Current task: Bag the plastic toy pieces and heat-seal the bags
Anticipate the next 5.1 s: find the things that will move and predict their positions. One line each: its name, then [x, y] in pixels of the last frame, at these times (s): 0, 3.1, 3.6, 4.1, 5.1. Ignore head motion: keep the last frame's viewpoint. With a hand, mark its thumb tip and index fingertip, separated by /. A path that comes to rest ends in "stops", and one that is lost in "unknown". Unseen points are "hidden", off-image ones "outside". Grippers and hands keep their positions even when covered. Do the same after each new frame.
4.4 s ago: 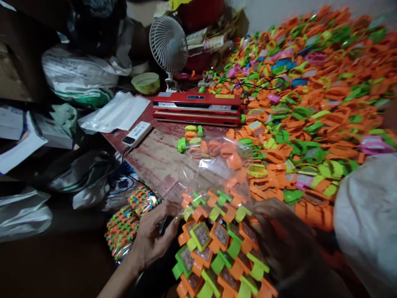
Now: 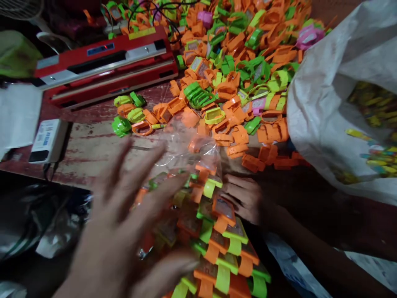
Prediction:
interlocked bundle of orange and green toy watches: [202, 236] [187, 234] [193, 227] [192, 241] [201, 242]
clear plastic bag: [183, 170] [178, 170] [186, 168] [190, 174] [198, 225]
left hand: [209, 238]/[203, 178] [152, 220]/[147, 207] [134, 217]/[141, 221] [123, 265]/[134, 252] unknown

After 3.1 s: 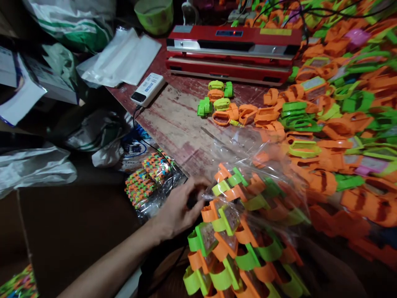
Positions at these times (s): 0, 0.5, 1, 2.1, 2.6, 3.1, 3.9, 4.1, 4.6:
interlocked bundle of orange and green toy watches: [242, 240] [240, 234] [247, 248] [249, 263] [249, 242] [250, 191] [258, 175] [273, 173] [257, 174]
clear plastic bag: [257, 178] [257, 178] [267, 189] [253, 246] [254, 224] [252, 178] [259, 163] [278, 158] [263, 160]
left hand: [205, 201]/[209, 189] [207, 193]/[210, 199] [190, 225]/[199, 221] unknown

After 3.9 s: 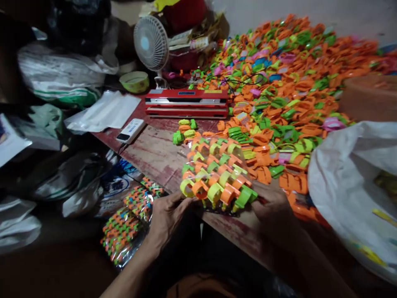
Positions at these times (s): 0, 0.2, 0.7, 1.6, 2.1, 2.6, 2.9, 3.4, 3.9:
interlocked bundle of orange and green toy watches: [216, 175] [222, 171] [214, 174] [222, 170] [224, 168] [220, 172] [216, 169] [207, 166] [203, 163]
clear plastic bag: [215, 167] [222, 161] [215, 165] [222, 163] [226, 163] [220, 168] [216, 164] [207, 162] [203, 161]
left hand: [191, 198]/[195, 199] [192, 192]/[191, 200] [188, 178]/[181, 178] [245, 203]/[244, 167] [251, 193]/[246, 172] [195, 202]/[184, 179] [196, 197]/[194, 207] [189, 187]/[194, 187] [182, 198]/[184, 190]
right hand: [251, 195]/[239, 195] [248, 187]/[245, 190] [241, 186]/[241, 180] [248, 187]/[240, 185] [260, 202]/[256, 203] [249, 206]/[254, 203] [249, 208]/[246, 210] [204, 193]/[200, 183] [193, 189]/[195, 176]

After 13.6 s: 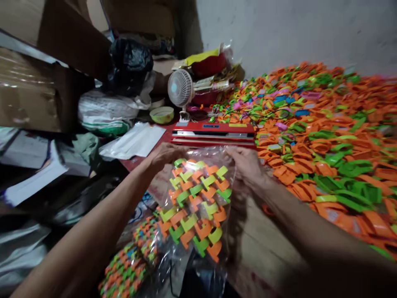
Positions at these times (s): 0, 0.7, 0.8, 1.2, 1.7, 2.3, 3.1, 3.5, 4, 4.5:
interlocked bundle of orange and green toy watches: [197, 207] [222, 176] [227, 192] [258, 243] [250, 240] [255, 232] [224, 208] [222, 188] [221, 186] [222, 192]
clear plastic bag: [197, 201] [223, 156] [228, 173] [259, 231] [249, 225] [255, 220] [224, 205] [222, 184] [221, 181] [222, 187]
red heat sealer: [213, 135] [213, 135] [213, 135] [213, 135] [213, 135] [213, 135] [213, 135] [213, 135] [207, 131] [206, 142]
left hand: [192, 149]/[183, 157] [177, 83]/[198, 102] [189, 88]/[207, 109] [225, 145]/[209, 157] [211, 177]/[205, 150] [211, 179]/[207, 185] [210, 156]/[200, 165] [205, 159]/[199, 170] [202, 161]/[202, 169] [203, 162]/[203, 169]
right hand: [223, 147]/[224, 157] [301, 73]/[274, 105] [322, 82]/[277, 112] [298, 158]/[275, 153] [324, 162]/[304, 157] [312, 180]/[292, 174] [235, 154]/[238, 161] [223, 149]/[216, 145] [214, 137]/[215, 135] [215, 147]/[214, 148]

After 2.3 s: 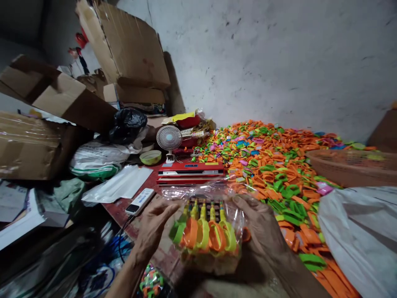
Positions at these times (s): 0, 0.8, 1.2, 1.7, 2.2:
interlocked bundle of orange and green toy watches: [207, 236] [201, 236] [198, 216] [198, 215] [198, 220]
clear plastic bag: [207, 228] [201, 233] [198, 213] [198, 210] [198, 216]
red heat sealer: [191, 174] [191, 174] [191, 174] [191, 173] [192, 182]
left hand: [179, 202]/[179, 208] [186, 189]/[180, 197] [184, 192]/[180, 202] [183, 194]/[183, 202] [183, 195]/[184, 201]
right hand: [232, 196]/[228, 195] [210, 186]/[212, 192] [202, 183]/[196, 180] [194, 173]/[194, 171] [194, 182]/[194, 182]

